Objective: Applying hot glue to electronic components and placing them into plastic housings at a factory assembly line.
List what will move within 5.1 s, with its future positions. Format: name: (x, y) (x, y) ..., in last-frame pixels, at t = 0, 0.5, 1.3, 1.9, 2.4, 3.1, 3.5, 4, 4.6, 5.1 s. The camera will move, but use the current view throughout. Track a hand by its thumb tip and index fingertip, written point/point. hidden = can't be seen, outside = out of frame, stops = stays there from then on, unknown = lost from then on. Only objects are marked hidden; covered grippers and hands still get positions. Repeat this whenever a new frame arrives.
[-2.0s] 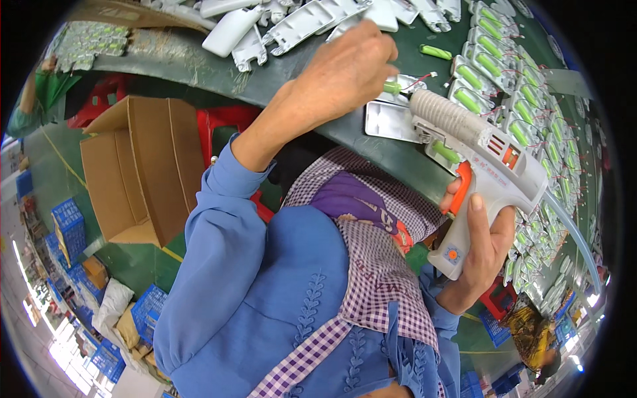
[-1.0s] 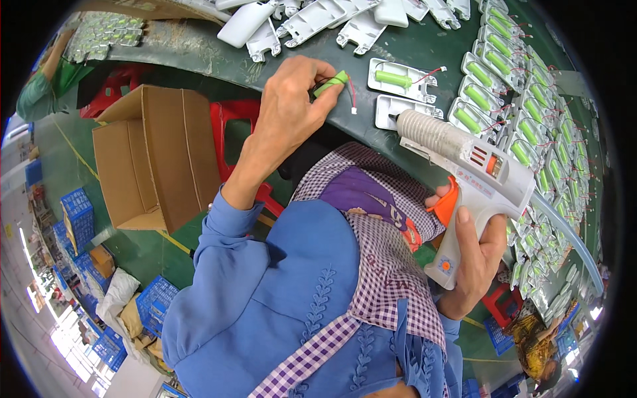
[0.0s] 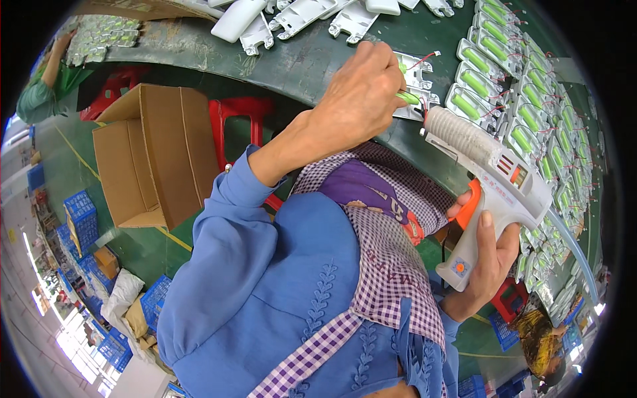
hot glue gun: (500, 179) (499, 176) (499, 173) (496, 181) (534, 206) (554, 231) (551, 214) (547, 206) (544, 207) (539, 203)
white plastic housing: (411, 71) (411, 71) (411, 71) (407, 69) (436, 76) (502, 80) (496, 64) stops
white plastic housing: (411, 107) (411, 107) (411, 107) (411, 107) (430, 106) (496, 103) (493, 91) stops
green battery with wires: (401, 68) (401, 68) (401, 68) (399, 68) (425, 73) (473, 63) (493, 61) stops
green battery with wires: (408, 98) (408, 100) (407, 100) (400, 100) (408, 102) (459, 91) (485, 87) stops
white plastic housing: (354, 20) (354, 20) (354, 20) (354, 20) (354, 20) (354, 20) (354, 20) (354, 20) (354, 20) (373, 49)
left hand: (398, 100)/(398, 85) (397, 100)/(395, 88) (393, 99)/(393, 89) (391, 88)/(387, 78) (401, 84)/(400, 78) (473, 72)/(475, 71) (391, 21)/(384, 7) outside (393, 4)/(415, 6) (373, 48)/(384, 38)
right hand: (487, 212)/(489, 187) (487, 211)/(489, 183) (482, 205)/(488, 181) (486, 219)/(490, 184) (526, 252)/(527, 206) (542, 272)/(550, 235) (540, 261)/(542, 223) (537, 252)/(541, 217) (532, 252)/(541, 215) (529, 250)/(538, 211)

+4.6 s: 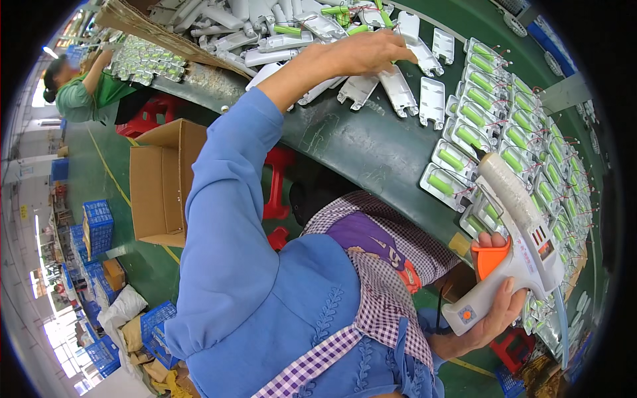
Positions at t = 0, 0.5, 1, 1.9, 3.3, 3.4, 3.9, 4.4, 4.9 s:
hot glue gun: (525, 237) (519, 234) (515, 230) (459, 154) (483, 175) (483, 174) (473, 154) (476, 172) (478, 175)
white plastic housing: (398, 92) (396, 91) (386, 114) stops
white plastic housing: (358, 90) (372, 113) (397, 147) stops
green battery with wires: hidden hidden hidden (317, 127) (391, 117) (392, 117) (391, 118) (383, 116) (383, 116)
green battery with wires: hidden (381, 55) (381, 55) (381, 55) (381, 55) (381, 55) (381, 55) (381, 55) (363, 94)
left hand: (393, 68)/(411, 68) (375, 111)/(385, 101) (389, 69)/(391, 58) (340, 130)/(333, 124) (393, 120)/(390, 110) (393, 121)/(390, 111) (392, 123)/(390, 113) (394, 104)/(389, 90) (412, 42)/(406, 38)
right hand: (513, 279)/(524, 246) (509, 277)/(521, 243) (505, 268)/(516, 237) (450, 185)/(457, 160) (473, 203)/(476, 182) (472, 202)/(476, 181) (464, 182)/(469, 167) (464, 200)/(469, 183) (469, 210)/(477, 181)

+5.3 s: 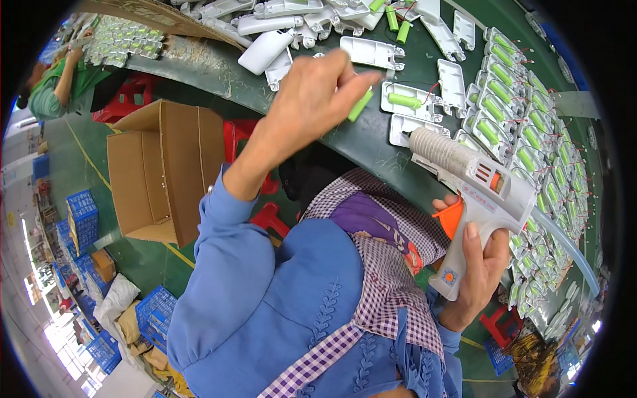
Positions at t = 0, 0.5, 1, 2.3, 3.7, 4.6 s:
hot glue gun: (483, 189) (494, 195) (493, 197) (498, 195) (529, 226) (550, 257)
white plastic housing: (410, 101) (410, 101) (410, 101) (410, 101) (426, 106) (493, 161)
white plastic housing: (409, 130) (409, 130) (409, 130) (409, 130) (423, 133) (484, 184)
green battery with wires: (404, 100) (404, 100) (404, 100) (404, 100) (415, 102) (490, 147)
green battery with wires: (359, 104) (342, 116) (371, 132) (418, 130) (413, 129) hidden
left hand: (370, 83)/(344, 86) (343, 122)/(343, 110) (371, 139)/(369, 128) (412, 128)/(413, 119) (408, 114)/(401, 107) (461, 152)/(466, 149)
right hand: (473, 223)/(479, 193) (480, 225)/(484, 201) (480, 227)/(483, 206) (485, 226)/(492, 198) (520, 273)/(527, 231) (535, 297)/(540, 261)

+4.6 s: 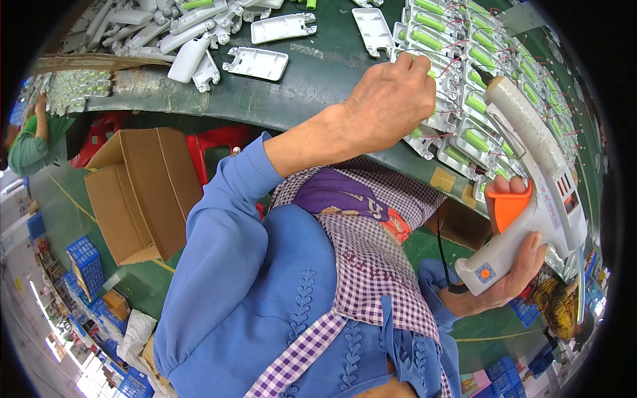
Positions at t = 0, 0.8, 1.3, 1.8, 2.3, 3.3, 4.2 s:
hot glue gun: (544, 181) (541, 179) (538, 180) (535, 181) (532, 180) (517, 158) (502, 138)
white plastic housing: (438, 88) (437, 96) (432, 97) (438, 99) (433, 97) (414, 92) (414, 92)
white plastic housing: (438, 117) (433, 132) (427, 149) (434, 135) (430, 132) (418, 127) (418, 127)
green battery with wires: (431, 75) hidden hidden hidden hidden (412, 90) (412, 90)
green battery with wires: hidden (426, 127) (420, 143) (422, 134) (423, 126) (411, 120) (411, 120)
white plastic housing: (283, 28) (283, 28) (283, 28) (283, 28) (283, 28) (322, 44) (340, 76)
left hand: (407, 94)/(411, 88) (405, 109)/(410, 104) (397, 122)/(402, 117) (406, 110)/(409, 103) (410, 112)/(417, 101) (318, 65)/(323, 58) (333, 14)/(315, 1)
right hand: (540, 232)/(535, 190) (540, 228)/(531, 188) (533, 226)/(531, 186) (530, 228)/(526, 186) (523, 225)/(530, 188) (514, 209)/(521, 169) (500, 187)/(499, 152)

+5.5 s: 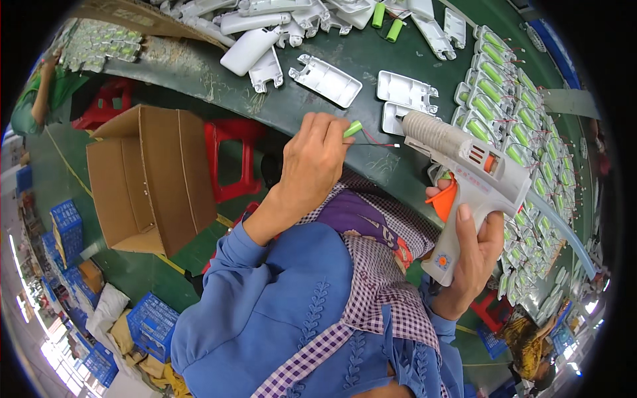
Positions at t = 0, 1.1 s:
hot glue gun: (476, 171) (490, 142)
green battery with wires: (351, 129) (412, 70)
left hand: (348, 140)/(344, 125) (402, 71)/(398, 63)
right hand: (465, 205)/(472, 177) (482, 170)/(482, 154)

